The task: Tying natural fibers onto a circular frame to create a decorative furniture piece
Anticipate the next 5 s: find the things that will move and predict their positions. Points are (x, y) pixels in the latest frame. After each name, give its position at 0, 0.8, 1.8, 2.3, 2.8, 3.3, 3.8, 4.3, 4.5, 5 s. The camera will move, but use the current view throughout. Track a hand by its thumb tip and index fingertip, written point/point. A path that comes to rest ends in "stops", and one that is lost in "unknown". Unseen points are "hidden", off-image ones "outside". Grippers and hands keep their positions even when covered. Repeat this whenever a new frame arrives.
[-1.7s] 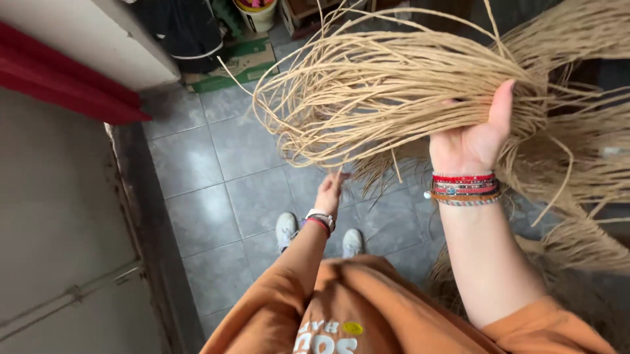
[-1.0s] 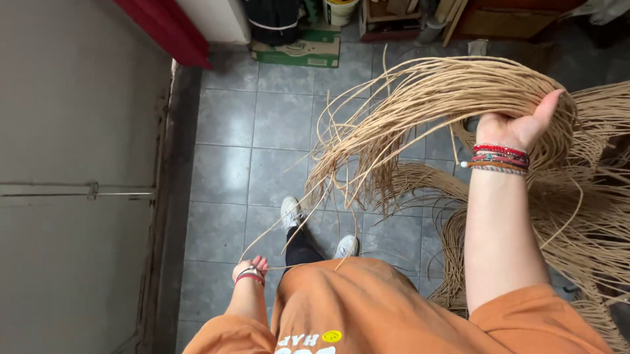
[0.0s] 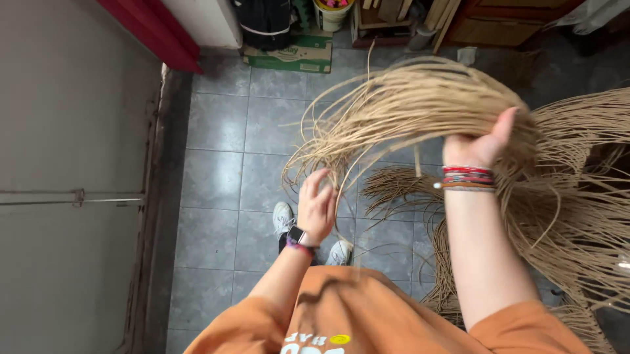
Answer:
long bundle of tan fibers: (438, 103) (409, 105) (417, 106) (395, 98) (393, 102) (405, 126) (420, 146) (406, 154) (415, 162) (395, 163)
left hand: (333, 191)/(334, 192) (291, 224)/(282, 232) (276, 202)/(293, 194) (277, 212)/(264, 204) (251, 211)/(253, 222) (280, 202)/(279, 206) (243, 157)/(244, 155) (304, 155)/(305, 141) (253, 131)/(257, 126) (225, 125)/(225, 111)
right hand: (514, 109)/(494, 97) (456, 97)/(439, 92) (492, 101)/(473, 89) (474, 79)/(455, 67) (461, 86)/(445, 77) (463, 111)/(449, 103) (487, 141)/(472, 129) (464, 156)/(452, 141) (500, 187)/(488, 169) (468, 183)/(457, 173)

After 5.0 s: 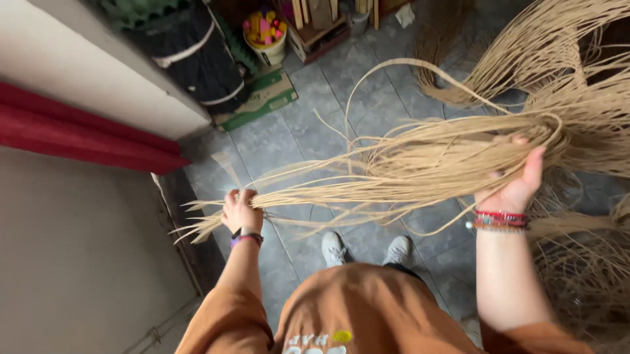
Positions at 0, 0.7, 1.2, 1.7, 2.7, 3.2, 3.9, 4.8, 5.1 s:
long bundle of tan fibers: (448, 162) (453, 194) (428, 183) (420, 169) (429, 161) (446, 149) (448, 149) (450, 167) (429, 160)
left hand: (264, 207)/(256, 194) (270, 200)/(259, 205) (335, 187)/(337, 185) (373, 192)/(383, 177) (357, 220)/(381, 185) (296, 201)/(288, 175) (349, 195)/(343, 182) (270, 220)/(264, 214) (334, 200)/(333, 175)
right hand: (539, 151)/(521, 147) (527, 164)/(517, 163) (421, 178)/(414, 163) (410, 169)/(408, 158) (459, 142)/(455, 136) (488, 128)/(481, 124) (548, 113)/(521, 110) (576, 116)/(565, 121) (485, 133)/(480, 130)

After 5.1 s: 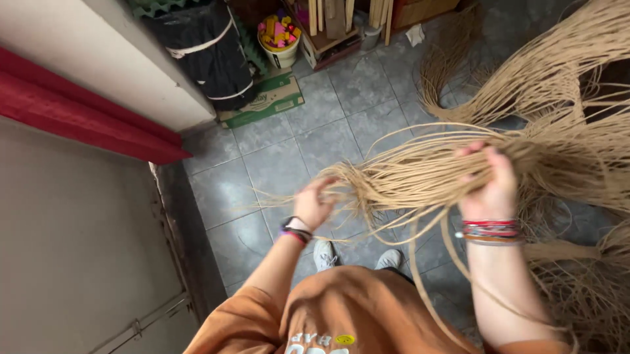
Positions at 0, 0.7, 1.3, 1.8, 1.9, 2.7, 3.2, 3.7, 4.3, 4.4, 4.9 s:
long bundle of tan fibers: (433, 172) (462, 184) (453, 197) (429, 235) (416, 232) (434, 192) (445, 174) (430, 221) (444, 222) (454, 219) (463, 191)
left hand: (335, 203)/(336, 179) (307, 194)/(301, 182) (339, 225)/(338, 215) (296, 174)/(305, 149) (310, 175)/(315, 157) (432, 212)/(432, 205) (447, 195)/(449, 185) (392, 229)/(393, 214) (271, 227)/(275, 206) (259, 217)/(263, 201) (380, 196)/(386, 170)
right hand: (491, 150)/(486, 147) (573, 160)/(568, 153) (555, 160)/(551, 154) (450, 210)/(450, 200) (423, 217)/(427, 205) (386, 256)/(388, 249) (415, 259)/(421, 234) (462, 207)/(458, 199) (569, 204)/(564, 188) (583, 204)/(578, 189) (543, 179)/(540, 166)

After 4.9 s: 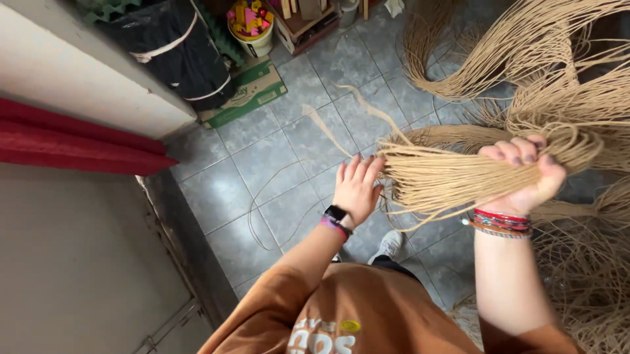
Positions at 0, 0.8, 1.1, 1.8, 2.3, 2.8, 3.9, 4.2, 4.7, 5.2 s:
long bundle of tan fibers: (463, 179) (446, 171) (444, 178) (443, 193) (446, 197) (461, 193) (472, 191) (448, 184) (415, 186) (402, 194)
left hand: (377, 189)/(380, 162) (353, 177)/(356, 161) (322, 167)/(318, 170) (261, 147)/(264, 134) (266, 154)/(272, 156) (220, 184)/(220, 180) (263, 202)/(254, 215) (320, 227)/(303, 183) (303, 195)/(295, 184) (248, 236)/(245, 229)
right hand: (545, 160)/(542, 146) (551, 150)/(541, 148) (539, 159)/(535, 155) (522, 169)/(521, 162) (522, 172)/(520, 167) (567, 173)/(557, 174) (617, 177)/(602, 178) (521, 156)/(512, 154) (495, 163)/(488, 158) (513, 168)/(504, 170)

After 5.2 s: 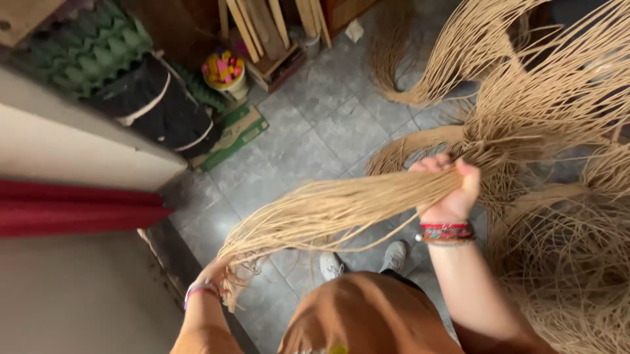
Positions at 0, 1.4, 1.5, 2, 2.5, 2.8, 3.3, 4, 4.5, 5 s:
long bundle of tan fibers: (364, 202) (417, 201) (427, 194) (392, 108) (384, 88) (368, 101) stops
circular wire frame with fiber fringe: (546, 54) (546, 54) (546, 54) (546, 54) (546, 54) (546, 54) (546, 54) (546, 54) outside outside
left hand: (240, 267)/(237, 261) (425, 236)/(433, 220) (431, 232)/(441, 222) (370, 81)/(370, 54) (377, 75)/(384, 67) (390, 99)/(395, 97) (496, 82)/(508, 82) outside outside outside
right hand: (454, 159)/(449, 162) (473, 162)/(471, 155) (499, 143)/(498, 140) (465, 100)/(458, 93) (454, 91)/(446, 89) (466, 101)/(459, 98) (541, 113)/(530, 110) outside outside outside

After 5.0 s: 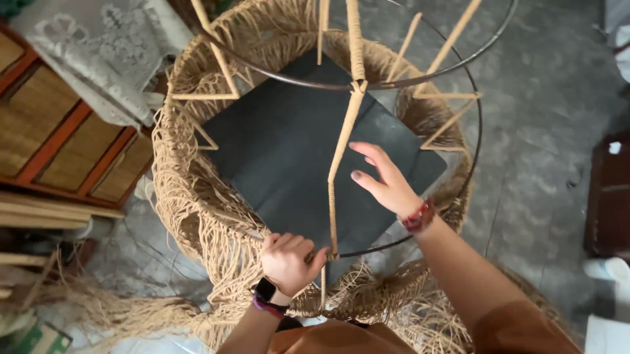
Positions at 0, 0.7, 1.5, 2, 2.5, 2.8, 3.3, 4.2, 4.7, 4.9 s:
circular wire frame with fiber fringe: (320, 143) (322, 140) (322, 147) (322, 148) (310, 150) (307, 147) (319, 156) (308, 154) (314, 152) (315, 152)
left hand: (325, 247)/(308, 260) (308, 255)/(284, 270) (227, 268)/(201, 271) (223, 238)/(202, 241) (223, 230)/(210, 231) (221, 229)/(206, 233) (227, 233)/(208, 231) (169, 258)/(166, 239) (147, 208)/(159, 189) (155, 216)/(163, 198)
right hand: (356, 173)/(351, 149) (332, 144)/(334, 168) (267, 169)/(279, 196) (274, 143)/(280, 173) (260, 152)/(267, 173) (257, 150)/(257, 169) (270, 263)/(278, 267) (223, 249)/(221, 241) (194, 210)/(198, 189) (197, 209)/(200, 190)

